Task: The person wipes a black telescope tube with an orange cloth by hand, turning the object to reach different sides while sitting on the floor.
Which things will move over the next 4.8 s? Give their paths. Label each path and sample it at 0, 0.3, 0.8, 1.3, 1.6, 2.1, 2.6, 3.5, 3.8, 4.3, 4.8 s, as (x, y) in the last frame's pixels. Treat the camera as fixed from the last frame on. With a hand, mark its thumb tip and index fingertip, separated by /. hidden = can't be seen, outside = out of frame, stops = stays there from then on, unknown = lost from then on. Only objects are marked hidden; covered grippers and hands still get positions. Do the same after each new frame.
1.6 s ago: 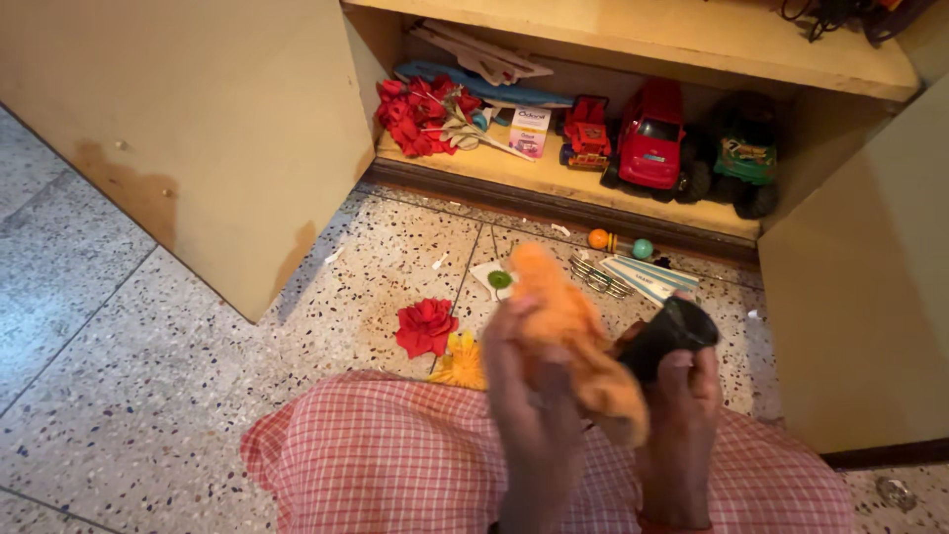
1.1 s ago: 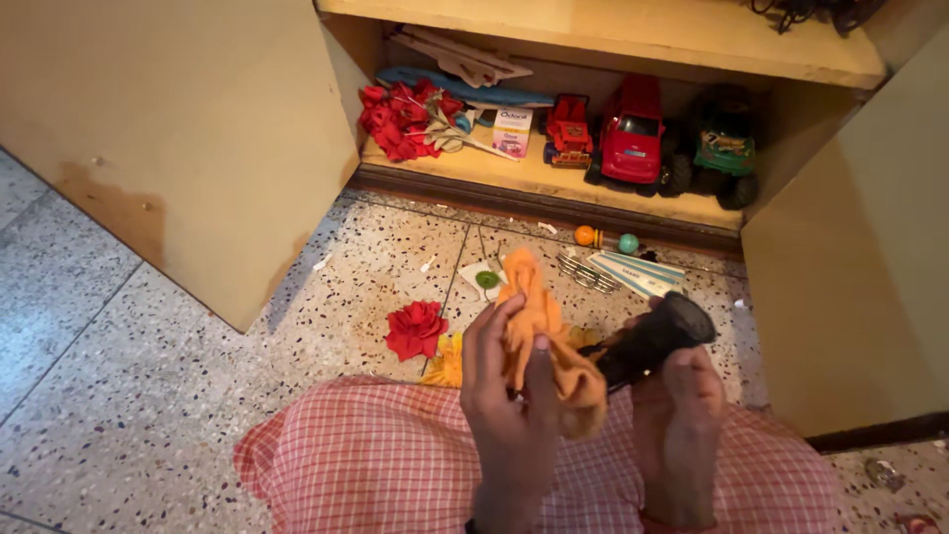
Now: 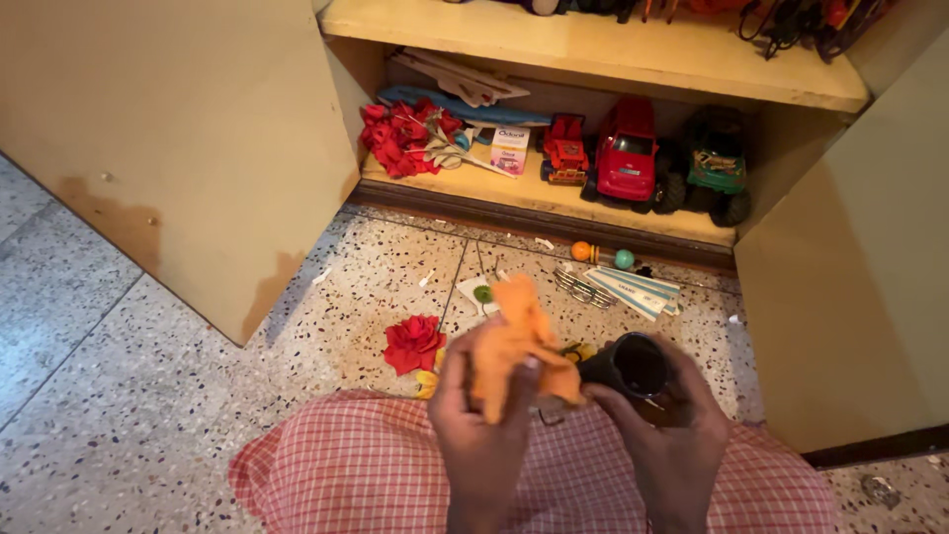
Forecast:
black telescope tube: (623, 368) (623, 388) (661, 397) (646, 380) (621, 367) (641, 366) (657, 352) (659, 383) (647, 380) (673, 389) (679, 388)
orange cloth: (517, 350) (519, 348) (590, 375) (573, 366) (564, 377) (583, 366) (615, 379) (595, 389) (581, 372) (596, 386) (602, 389)
left hand: (535, 363)/(514, 329) (512, 365)/(499, 337) (570, 396)/(579, 332) (567, 402)/(577, 350) (585, 393)/(562, 348) (588, 402)/(585, 352) (618, 413)/(614, 360) (599, 425)/(603, 383) (592, 404)/(590, 360) (601, 423)/(616, 381) (631, 424)/(619, 363)
right hand: (594, 390)/(645, 338) (584, 399)/(627, 363) (617, 383)/(651, 359) (656, 411)/(651, 350) (608, 389)/(616, 342) (626, 371)/(635, 342) (692, 372)/(629, 338) (631, 382)/(657, 347) (651, 413)/(633, 344) (649, 383)/(683, 356) (660, 393)/(688, 352)

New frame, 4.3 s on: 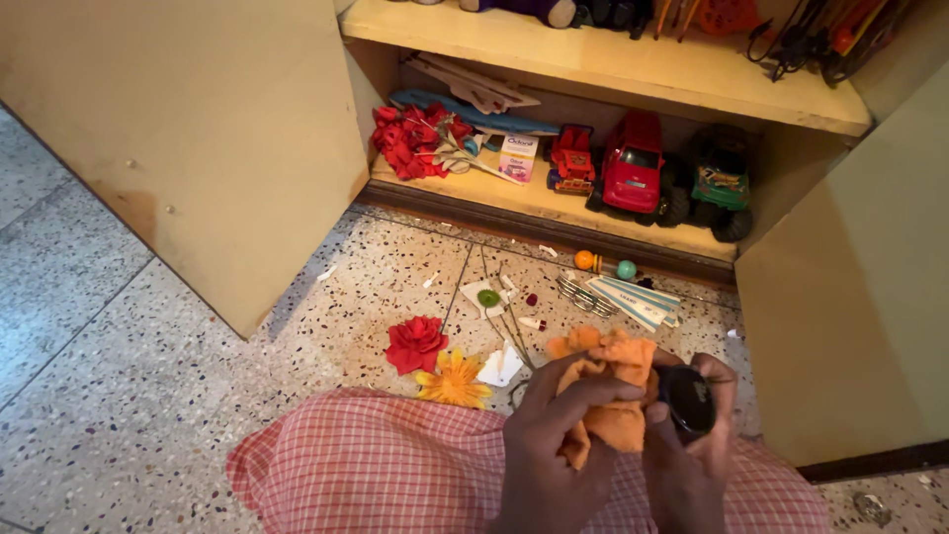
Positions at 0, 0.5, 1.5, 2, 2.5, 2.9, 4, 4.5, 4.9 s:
black telescope tube: (679, 399) (686, 398) (670, 394) (671, 390) (661, 411) (669, 393) (670, 398) (668, 384) (680, 391)
orange cloth: (608, 392) (615, 395) (605, 411) (608, 409) (584, 398) (603, 405) (599, 405) (611, 414) (619, 436)
left hand: (610, 428)/(628, 387) (642, 429)/(633, 369) (608, 443)/(619, 393) (611, 450)/(631, 400) (609, 430)/(604, 377) (611, 436)/(613, 385) (624, 431)/(598, 349) (638, 436)/(599, 353) (621, 463)/(624, 384)
right hand: (655, 392)/(688, 368) (668, 401)/(695, 363) (649, 412)/(671, 360) (661, 406)/(681, 345) (624, 425)/(659, 378) (669, 415)/(678, 358) (644, 410)/(684, 369) (664, 417)/(676, 342) (644, 405)/(678, 355)

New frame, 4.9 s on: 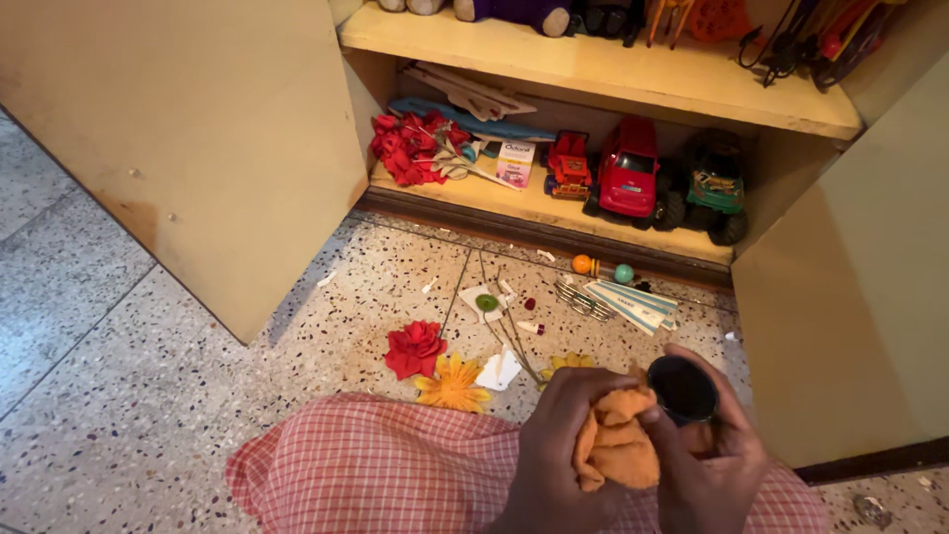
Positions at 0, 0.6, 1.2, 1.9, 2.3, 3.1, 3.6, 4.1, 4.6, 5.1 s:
black telescope tube: (678, 392) (662, 386) (669, 393) (670, 391) (665, 382) (663, 416) (664, 386) (674, 396) (666, 379) (670, 403)
orange cloth: (617, 436) (612, 423) (598, 426) (613, 435) (607, 430) (568, 424) (604, 417) (604, 420) (611, 416) (599, 427)
left hand: (619, 463)/(622, 384) (623, 452)/(622, 378) (608, 457)/(620, 392) (609, 470)/(634, 403) (612, 472)/(636, 410) (607, 416)/(577, 374) (644, 436)/(599, 386) (623, 444)/(617, 414) (640, 452)/(617, 386) (631, 453)/(616, 398)
right hand: (643, 406)/(676, 356) (655, 419)/(668, 349) (642, 414)/(669, 359) (659, 412)/(672, 348) (661, 406)/(678, 351) (693, 409)/(706, 353) (639, 412)/(667, 347) (667, 418)/(672, 362) (669, 411)/(680, 340) (642, 428)/(679, 383)

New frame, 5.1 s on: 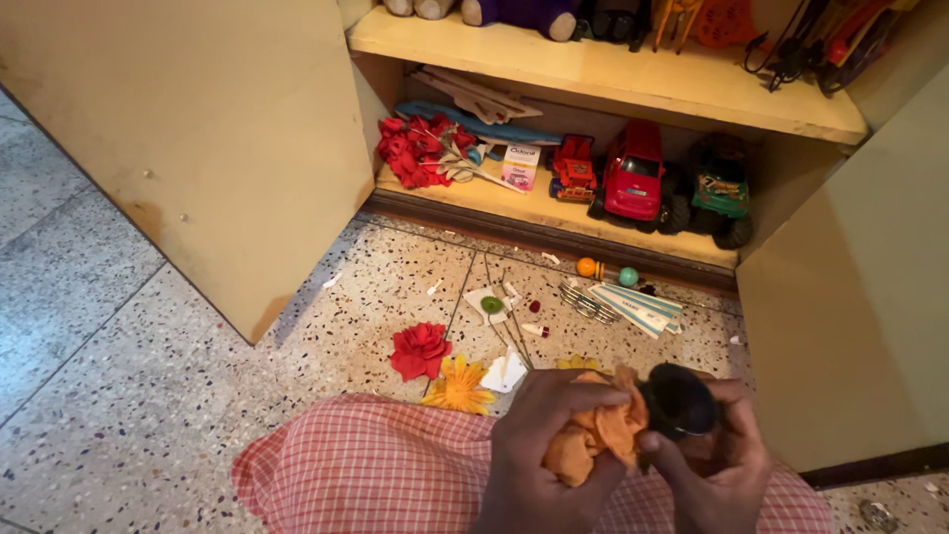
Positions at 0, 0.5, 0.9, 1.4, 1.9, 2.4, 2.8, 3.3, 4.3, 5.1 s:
black telescope tube: (672, 403) (669, 388) (647, 382) (679, 396) (665, 392) (668, 391) (663, 388) (647, 383) (678, 423) (610, 383)
orange cloth: (601, 427) (605, 419) (592, 427) (608, 436) (600, 429) (603, 431) (595, 431) (594, 428) (600, 440) (560, 410)
left hand: (633, 453)/(618, 398) (645, 448)/(610, 378) (611, 441)/(599, 382) (638, 467)/(629, 405) (628, 449)/(615, 394) (626, 448)/(615, 396) (619, 454)/(610, 393) (612, 452)/(607, 397) (637, 469)/(628, 415) (583, 414)/(558, 373)
right hand: (643, 429)/(680, 384) (685, 419)/(675, 360) (639, 412)/(667, 348) (657, 411)/(681, 369) (681, 410)/(693, 357) (664, 419)/(708, 370) (656, 417)/(701, 365) (680, 403)/(668, 339) (630, 422)/(670, 390) (606, 421)/(612, 364)

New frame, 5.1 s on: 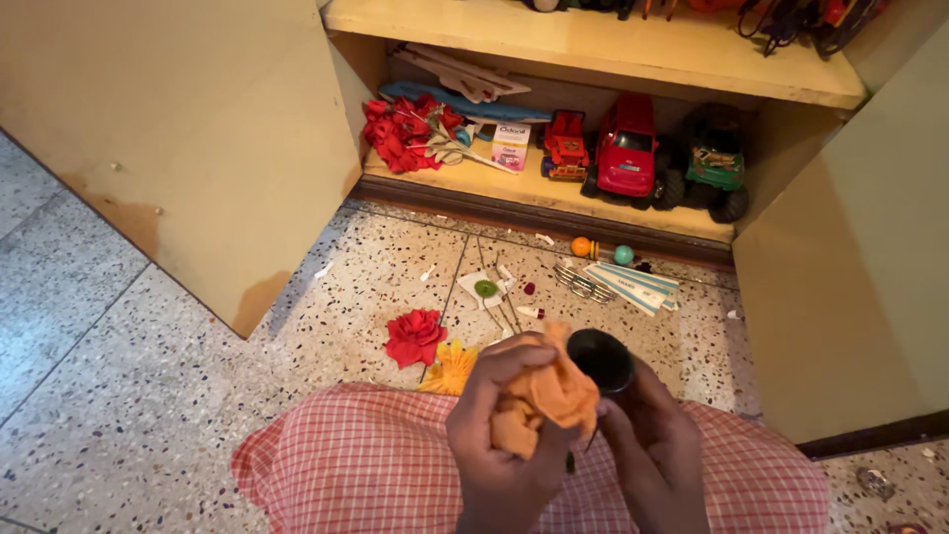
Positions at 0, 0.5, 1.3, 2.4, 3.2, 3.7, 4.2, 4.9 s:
black telescope tube: (599, 365) (662, 372) (641, 373) (680, 402) (647, 373) (628, 379) (652, 388) (684, 393)
orange cloth: (546, 395) (593, 415) (565, 387) (597, 402) (570, 385) (561, 386) (576, 390) (603, 405)
left hand: (569, 398)/(542, 358) (623, 431)/(605, 384) (579, 402)/(574, 359) (605, 433)/(619, 383) (598, 414)/(584, 358) (577, 406)/(573, 355) (591, 418)/(595, 364) (615, 455)/(634, 374)
right hand: (596, 403)/(601, 346) (652, 406)/(652, 355) (636, 402)/(647, 345) (636, 400)/(689, 354) (616, 397)/(631, 350) (603, 407)/(628, 355) (606, 404)/(662, 353) (653, 401)/(686, 359)

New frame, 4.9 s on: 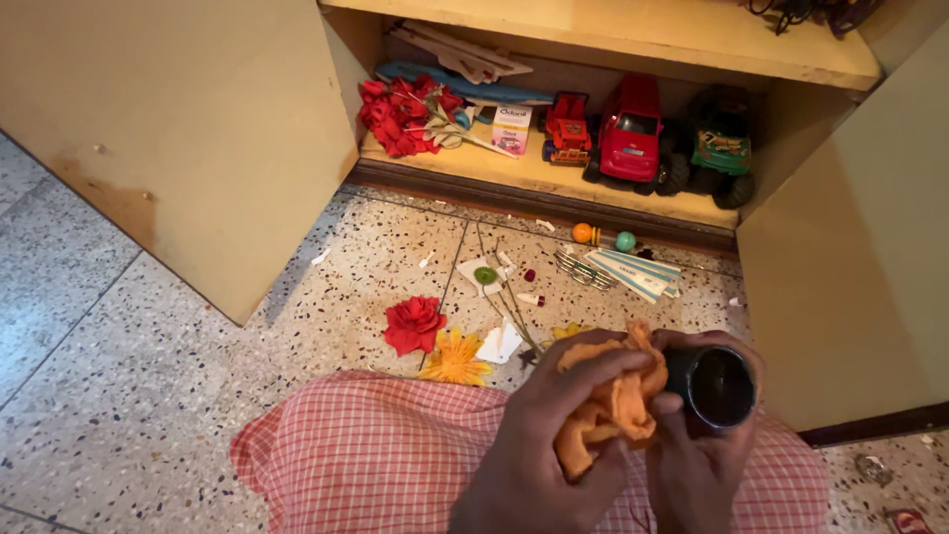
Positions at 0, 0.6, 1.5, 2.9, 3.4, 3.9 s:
black telescope tube: (694, 383) (676, 361) (680, 376) (681, 386) (685, 376) (699, 382)
orange cloth: (612, 395) (602, 386) (604, 391) (580, 383) (586, 391) (576, 398)
left hand: (624, 446)/(645, 363) (593, 408)/(599, 340) (599, 419)/(609, 350) (599, 419)/(600, 343) (599, 416)/(586, 354) (596, 421)/(576, 366)
right hand: (662, 391)/(695, 348) (697, 389)/(687, 334) (642, 382)/(712, 348) (753, 423)/(744, 373) (674, 364)/(710, 336) (694, 373)/(748, 347)

